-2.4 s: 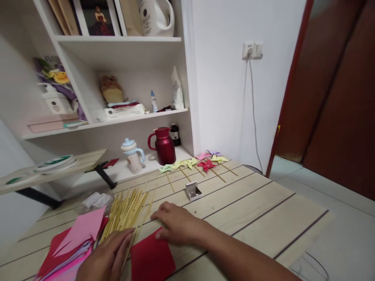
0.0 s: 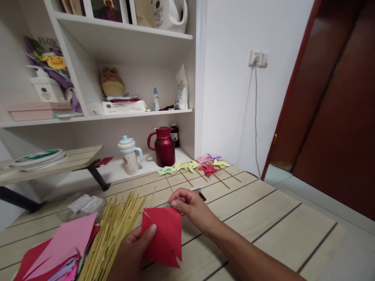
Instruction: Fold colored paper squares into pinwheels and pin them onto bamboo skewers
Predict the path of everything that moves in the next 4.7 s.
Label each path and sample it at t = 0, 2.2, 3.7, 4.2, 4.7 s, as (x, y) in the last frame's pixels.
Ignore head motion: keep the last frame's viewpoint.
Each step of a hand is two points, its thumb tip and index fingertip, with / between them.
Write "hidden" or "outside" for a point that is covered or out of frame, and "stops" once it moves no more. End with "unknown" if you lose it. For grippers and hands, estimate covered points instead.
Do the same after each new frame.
red paper square with diagonal cuts: (163, 235) (151, 227) (163, 203) (166, 222) (163, 234)
right hand: (170, 200)/(171, 203) (160, 223)/(163, 220) (173, 196)/(171, 196) (171, 209)/(170, 208) (167, 218)/(171, 219)

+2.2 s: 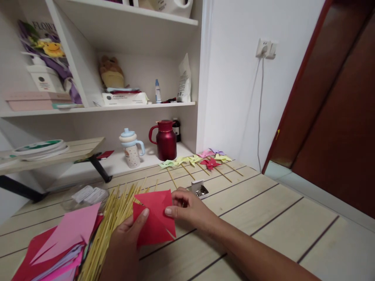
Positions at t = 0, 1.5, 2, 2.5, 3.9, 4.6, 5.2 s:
red paper square with diagonal cuts: (155, 217) (166, 194) (169, 212) (168, 224) (150, 210) (150, 209) (153, 206)
right hand: (164, 213)/(166, 210) (177, 187)/(174, 187) (175, 200)/(173, 199) (171, 209)/(174, 210) (169, 215)/(159, 215) (158, 222)/(159, 224) (163, 208)/(167, 213)

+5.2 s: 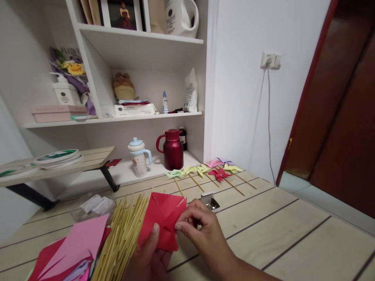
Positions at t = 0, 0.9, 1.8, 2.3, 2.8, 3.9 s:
red paper square with diagonal cuts: (162, 220) (166, 224) (163, 226) (168, 232) (179, 242) (173, 228)
left hand: (164, 225)/(161, 218) (170, 230)/(168, 234) unknown
right hand: (174, 223)/(178, 228) (178, 226)/(185, 233) (176, 230)/(184, 235) (182, 233)/(177, 202) (179, 248)/(182, 238) (178, 227)/(175, 221)

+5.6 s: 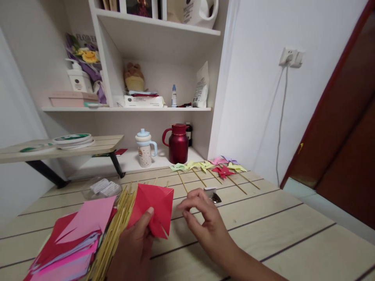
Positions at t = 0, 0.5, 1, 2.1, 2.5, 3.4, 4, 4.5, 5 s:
red paper square with diagonal cuts: hidden (158, 209) (160, 210) (165, 210) (166, 210) (172, 214) (175, 216) (174, 217) (181, 210)
right hand: (187, 212)/(178, 210) (182, 220)/(170, 219) (174, 221)/(172, 222) (177, 215)/(182, 221) (178, 215)/(181, 222) (186, 202)/(186, 189) (177, 223)/(180, 217) (178, 223)/(181, 222) (184, 215)/(188, 216)

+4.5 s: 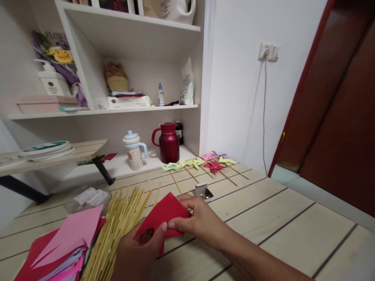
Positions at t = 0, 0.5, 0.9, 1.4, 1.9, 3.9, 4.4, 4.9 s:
red paper square with diagonal cuts: (165, 220) (171, 212) (169, 213) (168, 214) (170, 215) (164, 213) (153, 213) hidden
left hand: (166, 221)/(163, 219) (167, 217)/(166, 222) (169, 221)/(168, 230) (167, 220)/(167, 234) (171, 223)/(168, 234) unknown
right hand: (168, 226)/(172, 225) (174, 217)/(179, 217) (174, 219)/(180, 219) (172, 223)/(176, 222) (172, 226)/(177, 224) (163, 222)/(162, 210) (183, 190)/(172, 195) (174, 205)/(179, 204)

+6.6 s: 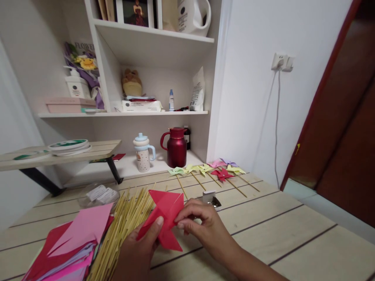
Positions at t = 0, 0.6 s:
left hand: (164, 236)/(153, 219) (165, 222)/(164, 220)

